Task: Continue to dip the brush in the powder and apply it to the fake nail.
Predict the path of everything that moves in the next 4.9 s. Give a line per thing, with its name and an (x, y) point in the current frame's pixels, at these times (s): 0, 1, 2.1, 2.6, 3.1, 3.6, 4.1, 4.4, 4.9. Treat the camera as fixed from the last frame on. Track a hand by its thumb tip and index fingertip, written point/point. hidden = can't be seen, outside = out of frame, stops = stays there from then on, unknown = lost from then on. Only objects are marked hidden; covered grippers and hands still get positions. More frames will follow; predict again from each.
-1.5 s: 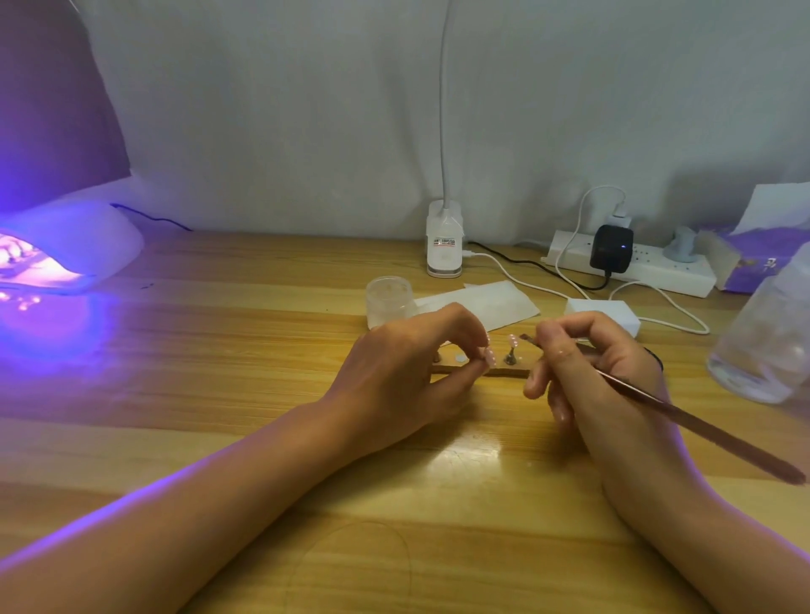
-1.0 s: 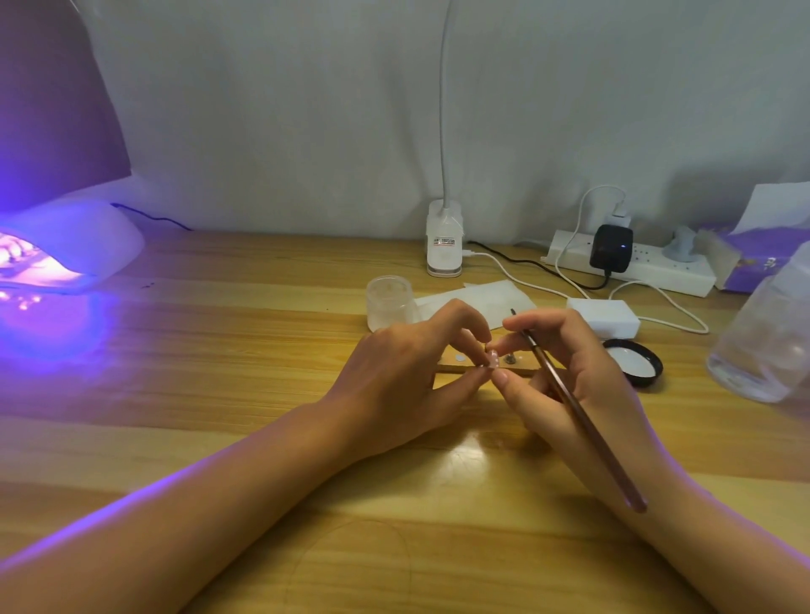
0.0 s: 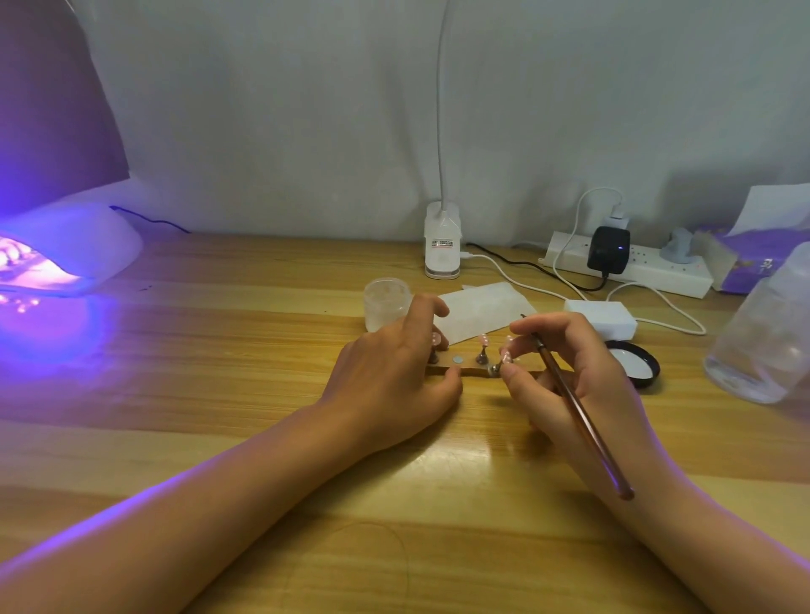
rose-gold nail brush: (576, 406) (574, 411) (554, 426) (574, 409) (641, 378) (655, 374) (636, 377) (628, 380) (627, 394)
wooden nail stand base strip: (476, 371) (479, 373) (502, 377) (491, 373) (483, 366) stops
pink fake nail on metal peg: (500, 362) (496, 362) (489, 370) (476, 356) (469, 347) (471, 344) (469, 342) (470, 335) (470, 335)
pink fake nail on metal peg: (434, 348) (440, 357) (466, 371) (451, 355) (446, 347) (448, 343) (452, 346) (466, 357) (476, 377)
left hand: (467, 364)/(453, 306) (470, 371)/(453, 349) (485, 391)/(480, 366) (475, 372)/(461, 351) (469, 360)/(442, 340) (451, 350)/(444, 345) (451, 353)/(452, 348) (460, 370)/(467, 359) (474, 388)/(483, 382)
right hand: (496, 369)/(513, 324) (494, 375)/(508, 323) (487, 388)/(492, 339) (503, 357)/(514, 316) (549, 339)/(541, 337) (554, 348)/(546, 346) (547, 357)/(523, 352) (527, 350)/(520, 352) (518, 357)/(537, 366)

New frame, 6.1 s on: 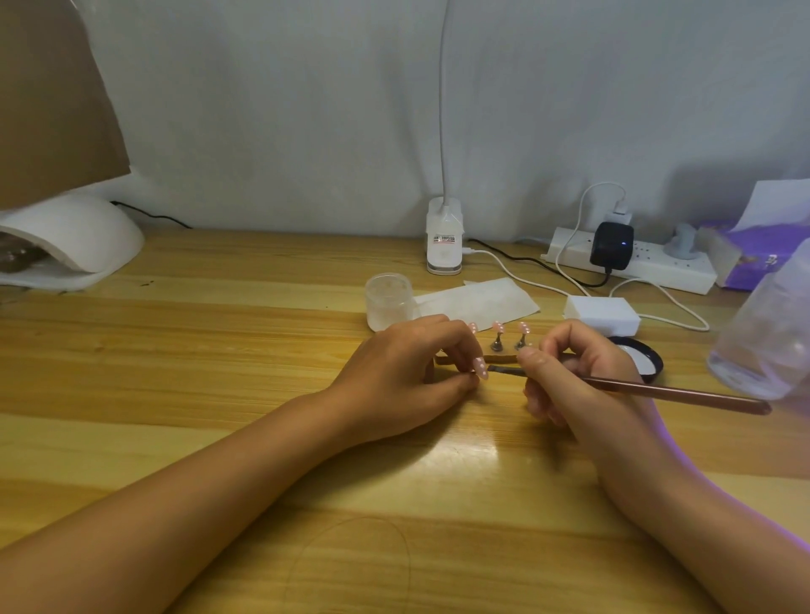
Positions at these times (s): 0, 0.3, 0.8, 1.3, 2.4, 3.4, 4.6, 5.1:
rose-gold nail brush: (628, 389) (627, 386) (623, 391) (615, 391) (616, 390) (607, 402) (611, 390) (609, 390)
right hand: (517, 348)/(531, 365) (516, 346)/(528, 368) (515, 337)/(510, 350) (515, 345)/(522, 345) (511, 345)/(525, 362) (493, 367)/(510, 364) (514, 350)/(520, 346) (513, 348)/(516, 345)

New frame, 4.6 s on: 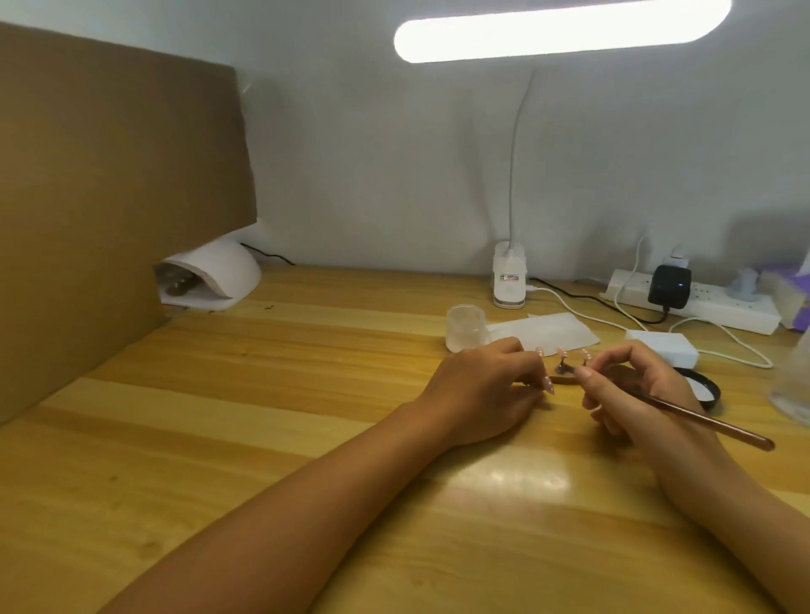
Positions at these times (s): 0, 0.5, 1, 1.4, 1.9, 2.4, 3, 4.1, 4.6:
right hand: (577, 368)/(582, 366) (576, 367)/(579, 366) (568, 381)/(574, 378) (569, 390)/(574, 386) (566, 372)/(574, 376) (574, 385)/(584, 384) (579, 360)/(585, 377) (587, 357)/(593, 372) (585, 365)/(593, 377)

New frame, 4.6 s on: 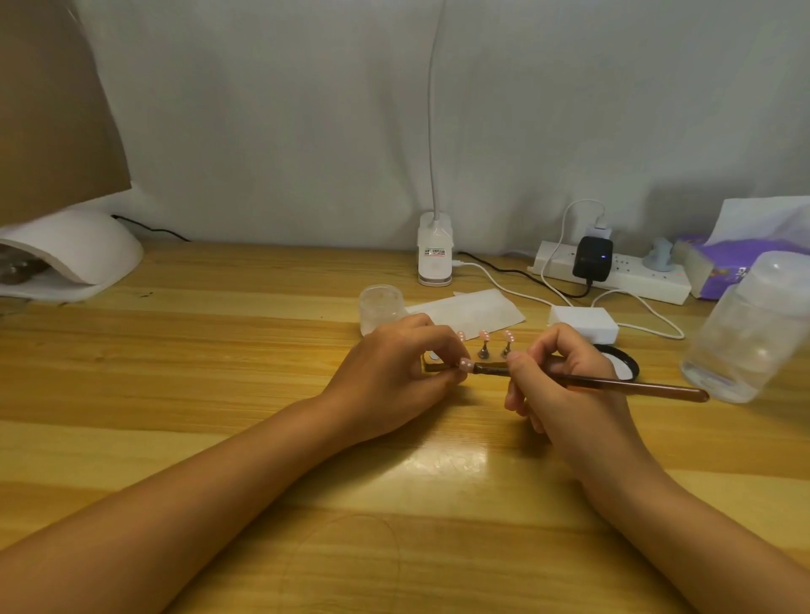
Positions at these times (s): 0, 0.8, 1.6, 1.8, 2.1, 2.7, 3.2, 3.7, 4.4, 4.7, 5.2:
pink fake nail on metal peg: (464, 366) (465, 364) (461, 364) (462, 367) (465, 364) (468, 363) (469, 361) (468, 358) (469, 359) (464, 355) (452, 333)
left hand: (464, 372)/(466, 369) (465, 371)/(468, 366) (462, 374)/(466, 367) (462, 378)/(466, 371) (464, 375)/(467, 370) (466, 374)/(469, 367) (467, 370)/(469, 367) (463, 364)/(473, 360) (462, 365)/(471, 360) (458, 362)/(470, 356) (452, 344)/(459, 337)
right hand: (507, 351)/(515, 364) (513, 344)/(520, 361) (504, 339)/(511, 359) (500, 346)/(508, 361) (511, 336)/(516, 354) (515, 334)/(520, 352) (509, 341)/(515, 360) (504, 340)/(511, 361) (510, 339)/(516, 360) (510, 337)/(512, 354) (521, 331)/(520, 350)

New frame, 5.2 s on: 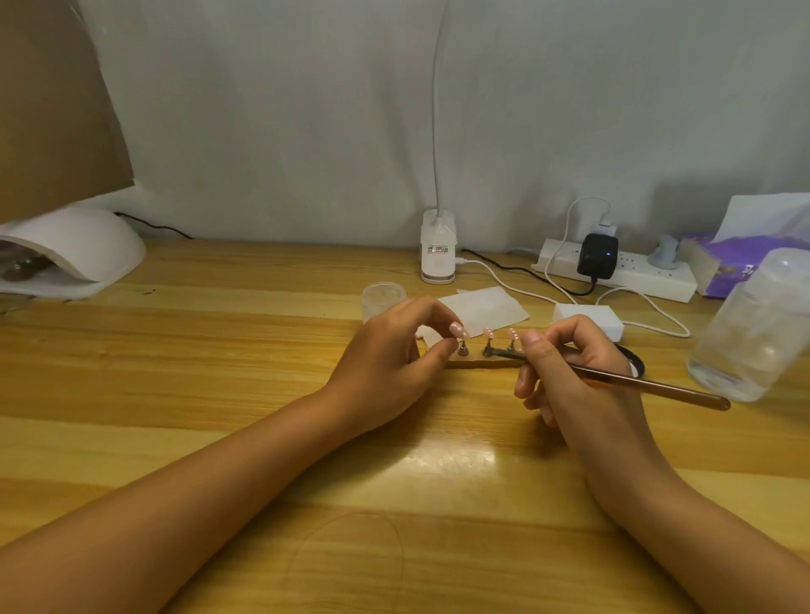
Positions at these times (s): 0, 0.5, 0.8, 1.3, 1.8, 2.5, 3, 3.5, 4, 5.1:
rose-gold nail brush: (607, 377) (606, 377) (605, 376) (600, 375) (608, 378) (598, 379) (611, 377) (614, 374) (610, 370) (593, 389)
pink fake nail on metal peg: (463, 346) (463, 346) (463, 343) (457, 348) (458, 352) (452, 349) (458, 358) (464, 375) (465, 372) (471, 377)
pink fake nail on metal peg: (456, 330) (445, 339) (443, 336) (441, 344) (438, 342) (429, 349) (430, 353) hidden hidden hidden
left hand: (455, 342)/(463, 335) (445, 348)/(448, 341) (445, 347)/(451, 340) (459, 359)/(444, 351) (462, 361)/(459, 338) (459, 356)/(458, 345) (461, 365)/(462, 356) (467, 382)/(468, 372) (470, 374)/(466, 368) (471, 386)/(473, 381)
right hand: (526, 328)/(524, 347) (523, 329)/(520, 352) (521, 330)/(517, 351) (526, 325)/(516, 346) (525, 330)/(513, 352) (519, 334)/(499, 345) (536, 311)/(506, 326) (562, 302)/(531, 315) (571, 293)/(527, 319) (495, 354)/(510, 372)

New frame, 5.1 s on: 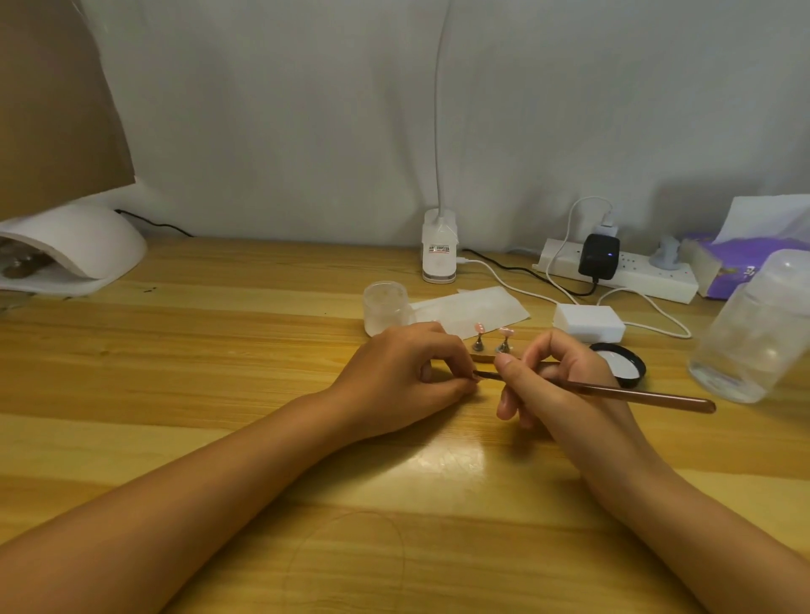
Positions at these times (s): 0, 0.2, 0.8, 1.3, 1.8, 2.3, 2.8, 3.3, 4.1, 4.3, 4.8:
rose-gold nail brush: (595, 390) (594, 393) (595, 389) (595, 391) (602, 390) (600, 392) (600, 393) (598, 394) (549, 398) (552, 403) (559, 399)
pink fake nail on metal peg: (473, 377) (476, 376) (472, 375) (469, 376) (476, 367) (475, 368) (476, 371) (470, 366) (482, 368) (483, 366) (491, 366)
left hand: (472, 385)/(475, 381) (475, 385)/(471, 380) (472, 385)/(469, 382) (471, 383)/(468, 379) (470, 379)/(476, 369) (470, 375)/(476, 366) (472, 377)/(479, 369) (469, 373)/(475, 363) (476, 380)/(474, 334) (481, 382)/(473, 335) (448, 351)/(434, 303)
right hand: (497, 354)/(511, 372) (497, 356)/(512, 369) (501, 347)/(514, 362) (496, 354)/(507, 369) (503, 349)/(509, 352) (508, 346)/(509, 344) (502, 348)/(500, 348) (500, 346)/(497, 350) (475, 380)/(491, 331) (477, 374)/(494, 334) (485, 364)/(506, 327)

